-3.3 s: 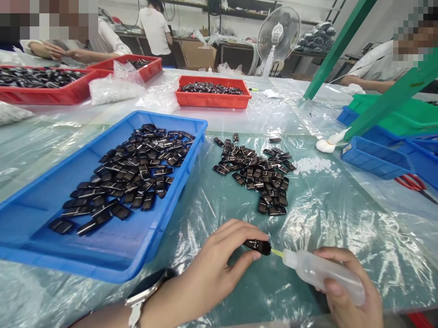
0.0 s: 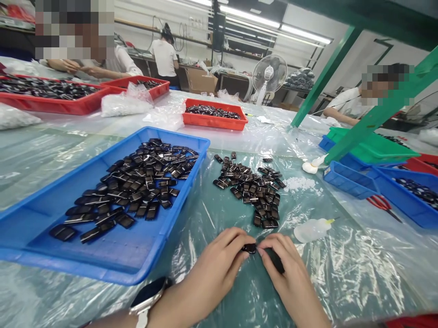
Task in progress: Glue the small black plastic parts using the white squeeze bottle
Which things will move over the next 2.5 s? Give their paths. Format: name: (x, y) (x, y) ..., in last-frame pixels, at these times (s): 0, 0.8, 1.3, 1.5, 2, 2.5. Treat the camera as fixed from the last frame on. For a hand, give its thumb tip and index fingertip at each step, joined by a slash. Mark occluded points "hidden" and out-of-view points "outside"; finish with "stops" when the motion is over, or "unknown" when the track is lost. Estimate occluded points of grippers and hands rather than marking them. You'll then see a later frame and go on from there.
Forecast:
white squeeze bottle with yellow nozzle: (312, 230) (312, 230) (312, 230) (306, 230) (300, 233) (302, 234)
small black plastic part: (249, 248) (263, 272) hidden hidden hidden hidden
small black plastic part: (220, 184) (220, 184) (220, 184) (220, 184) (234, 213) (243, 237)
left hand: (245, 251)/(262, 243) (257, 271)/(280, 266) (169, 182)/(167, 153) (199, 192)/(209, 186) (212, 210)/(225, 210) (244, 262)/(251, 242)
right hand: (262, 249)/(259, 254) (270, 262)/(266, 248) (328, 247)/(348, 230) (305, 228)/(306, 217) (301, 231)/(297, 226) (298, 234)/(298, 228)

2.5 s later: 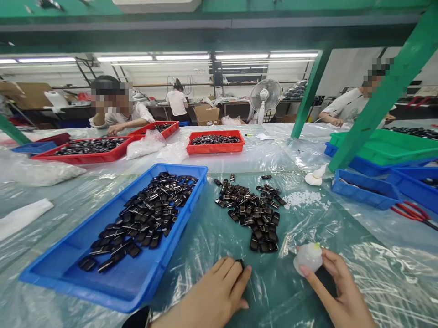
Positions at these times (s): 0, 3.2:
small black plastic part: (240, 264) (245, 303)
left hand: (244, 293)/(251, 270) (259, 326)/(265, 297)

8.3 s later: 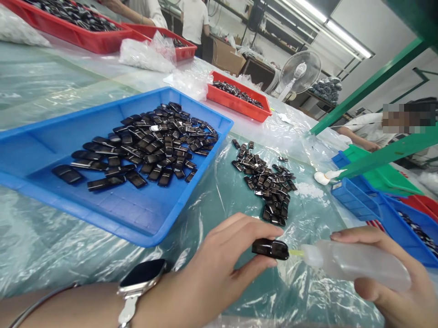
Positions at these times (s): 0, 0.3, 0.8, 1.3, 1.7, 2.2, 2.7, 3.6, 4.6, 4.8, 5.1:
white squeeze bottle with yellow nozzle: (357, 262) (359, 264) (333, 236) (322, 225) (325, 224) (325, 224) (325, 224) (325, 224) (325, 224) (325, 224) (320, 221)
small black plastic part: (270, 249) (271, 248) (266, 240) (255, 224) (248, 213) (251, 224) (254, 233) (269, 262) hidden hidden hidden
left hand: (272, 260)/(280, 240) (274, 262)/(281, 241) (268, 246)/(277, 228) (253, 220)/(259, 223) (255, 217)/(250, 211) (257, 226)/(259, 223) (260, 235)/(262, 236) (270, 259)/(280, 256) (188, 145)/(208, 83) (246, 228)/(269, 220) (252, 225)/(271, 214)
right hand: (313, 245)/(324, 221) (353, 283)/(336, 246) unknown

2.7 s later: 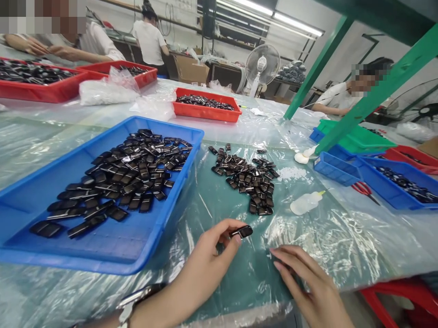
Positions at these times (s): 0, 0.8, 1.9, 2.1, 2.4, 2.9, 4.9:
white squeeze bottle with yellow nozzle: (305, 203) (305, 203) (305, 203) (305, 203) (302, 202) (298, 209) hidden
small black plastic part: (241, 232) (257, 256) hidden hidden hidden hidden hidden
small black plastic part: hidden hidden hidden hidden hidden (238, 221) (268, 248)
left hand: (245, 232)/(250, 232) (256, 253)/(268, 247) (142, 178)/(132, 128) (231, 231)/(251, 216) (244, 224)/(258, 209) (234, 223)/(241, 222) (278, 257)/(277, 247)
right hand: (281, 266)/(268, 255) (274, 250)/(271, 259) unknown

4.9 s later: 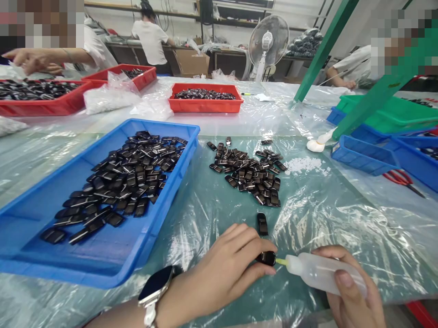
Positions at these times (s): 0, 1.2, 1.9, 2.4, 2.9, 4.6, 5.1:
white squeeze bottle with yellow nozzle: hidden (324, 273) (323, 269) (324, 267) (323, 268) (348, 267) (314, 219)
small black plastic part: (266, 258) (264, 256) (263, 243) (260, 238) (260, 240) (245, 221) (241, 216)
left hand: (276, 270)/(278, 256) (276, 270)/(277, 257) (264, 251)/(276, 234) (259, 243)/(270, 232) (259, 244)/(271, 236) (246, 224)/(252, 219) (243, 219)/(249, 213)

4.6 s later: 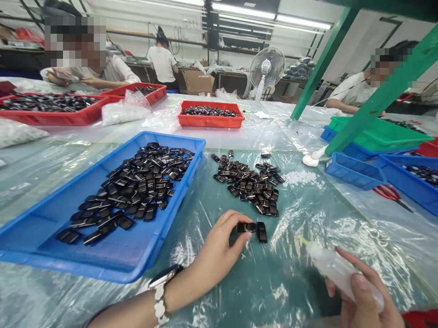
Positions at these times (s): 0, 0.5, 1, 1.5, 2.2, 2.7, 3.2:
white squeeze bottle with yellow nozzle: (342, 273) (310, 227) stops
small black plastic part: (246, 228) (243, 223) (251, 230) (258, 241) (265, 249) (268, 259) hidden
left hand: (248, 231)/(253, 226) (245, 226)/(250, 221) (246, 232)/(256, 227) (255, 244)/(266, 238) (259, 251)/(271, 244) (257, 261)/(281, 254) (176, 192)/(183, 155)
right hand: (347, 270)/(334, 258) (302, 242)/(322, 235) (249, 257)/(238, 264) (277, 243)/(272, 235) (275, 247)/(273, 252) (276, 255)/(272, 253) unknown

